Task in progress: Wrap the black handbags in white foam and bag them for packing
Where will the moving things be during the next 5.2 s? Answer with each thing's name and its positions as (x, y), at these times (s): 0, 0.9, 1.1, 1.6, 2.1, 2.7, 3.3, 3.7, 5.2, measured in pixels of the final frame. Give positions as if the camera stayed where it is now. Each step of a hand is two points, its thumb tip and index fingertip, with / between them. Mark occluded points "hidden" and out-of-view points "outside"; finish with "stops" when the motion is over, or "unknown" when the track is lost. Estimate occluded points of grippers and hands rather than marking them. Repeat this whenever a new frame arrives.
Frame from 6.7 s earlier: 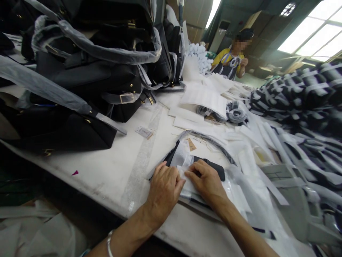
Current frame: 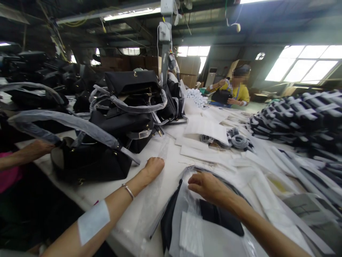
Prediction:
paper hang tag with string: hidden (168, 211) (165, 197) (189, 203) (187, 186) (191, 175) hidden hidden (186, 183)
left hand: (166, 166)/(164, 162) (173, 198)/(177, 192) (167, 187)/(168, 181) (189, 196)/(187, 190) (188, 181)/(185, 177) (182, 169)/(182, 168) (181, 174)/(186, 171) (181, 174)/(184, 174) (178, 167)/(176, 172)
right hand: (190, 186)/(188, 188) (183, 210)/(185, 212) (207, 214)/(204, 221) (214, 198)/(210, 170) (211, 175)/(208, 172) (228, 175)/(223, 174) (186, 180)/(188, 183) (181, 174)/(183, 178) (195, 190)/(196, 191)

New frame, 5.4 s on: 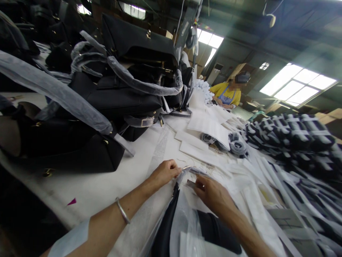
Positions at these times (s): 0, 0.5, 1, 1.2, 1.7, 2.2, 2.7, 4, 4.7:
foam-wrapped black handbag: (200, 234) (200, 234) (200, 234) (200, 234) (200, 234) (200, 234) (203, 244) (193, 217) (184, 206)
paper hang tag with string: (192, 185) (194, 182) (175, 178) (179, 179) (174, 167) (166, 165) (165, 173) hidden (164, 171)
left hand: (182, 170)/(178, 173) (182, 165)/(178, 171) (181, 165)/(179, 169) (184, 173)/(183, 176) (177, 167)/(172, 172) (162, 157)/(162, 161) (163, 159)/(163, 156) (189, 169)/(193, 168) (193, 189)/(199, 188)
right hand: (199, 189)/(197, 188) (195, 185)/(196, 186) (175, 175)/(179, 178) (176, 174)/(179, 173) (184, 167)/(184, 168) (178, 177)/(177, 177) (214, 178)/(212, 180) (232, 252)/(223, 229) (208, 138)/(209, 141)

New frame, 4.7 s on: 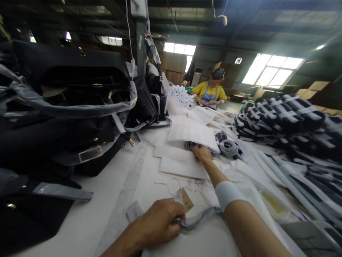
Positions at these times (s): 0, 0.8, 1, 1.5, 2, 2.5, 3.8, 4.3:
foam-wrapped black handbag: (179, 250) outside outside outside outside outside outside outside
coiled plastic-wrapped strap: (193, 146) (189, 244) (181, 225) (178, 222) (181, 217) (183, 218) (186, 229) (183, 230)
left hand: (175, 230)/(183, 227) (174, 204)/(176, 204) (172, 202)/(177, 204) (182, 207)/(176, 202) (183, 205)/(181, 198) (184, 206)/(181, 199) (181, 209)/(184, 202) (182, 210)/(188, 201)
right hand: (192, 146)/(195, 149) (196, 229)/(188, 215) (186, 212)/(185, 205) (187, 205)/(186, 201) (259, 231)/(249, 218) outside (195, 229)/(189, 234) (188, 211)/(185, 215)

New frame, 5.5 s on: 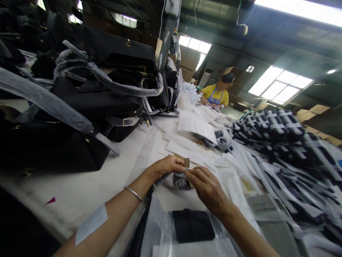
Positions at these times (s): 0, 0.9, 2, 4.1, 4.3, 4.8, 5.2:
foam-wrapped black handbag: (187, 233) (189, 233) hidden (193, 248) (190, 247) (187, 238) (188, 241)
coiled plastic-wrapped strap: (182, 181) (184, 179) (180, 180) (185, 174) (184, 173) (195, 177) (196, 178)
left hand: (188, 172)/(181, 171) (189, 180)/(187, 172) unknown
right hand: (190, 179)/(183, 174) (192, 175)/(192, 168) (191, 176)/(187, 178) outside (232, 212)/(226, 212) (192, 177)/(193, 184) (189, 181)/(190, 182)

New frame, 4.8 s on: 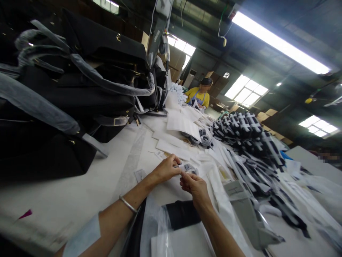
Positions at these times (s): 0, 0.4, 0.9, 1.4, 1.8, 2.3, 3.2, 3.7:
foam-wrapped black handbag: (179, 226) (180, 227) (179, 228) (180, 236) (180, 242) (184, 240) (191, 218) outside
coiled plastic-wrapped strap: (185, 172) (186, 173) (173, 174) (173, 174) (173, 175) (173, 175) (171, 156) (304, 205)
left hand: (181, 171)/(180, 164) (183, 171)/(180, 169) (177, 163)/(177, 166) (176, 160)/(176, 166) (173, 166)/(172, 163) (176, 173)/(173, 169) (173, 152)/(169, 147) (298, 196)/(293, 189)
right hand: (183, 172)/(183, 178) (180, 176)/(180, 177) (176, 170)/(184, 172) (181, 167)/(173, 163) (205, 187)/(203, 187) outside (217, 230)/(209, 228) outside

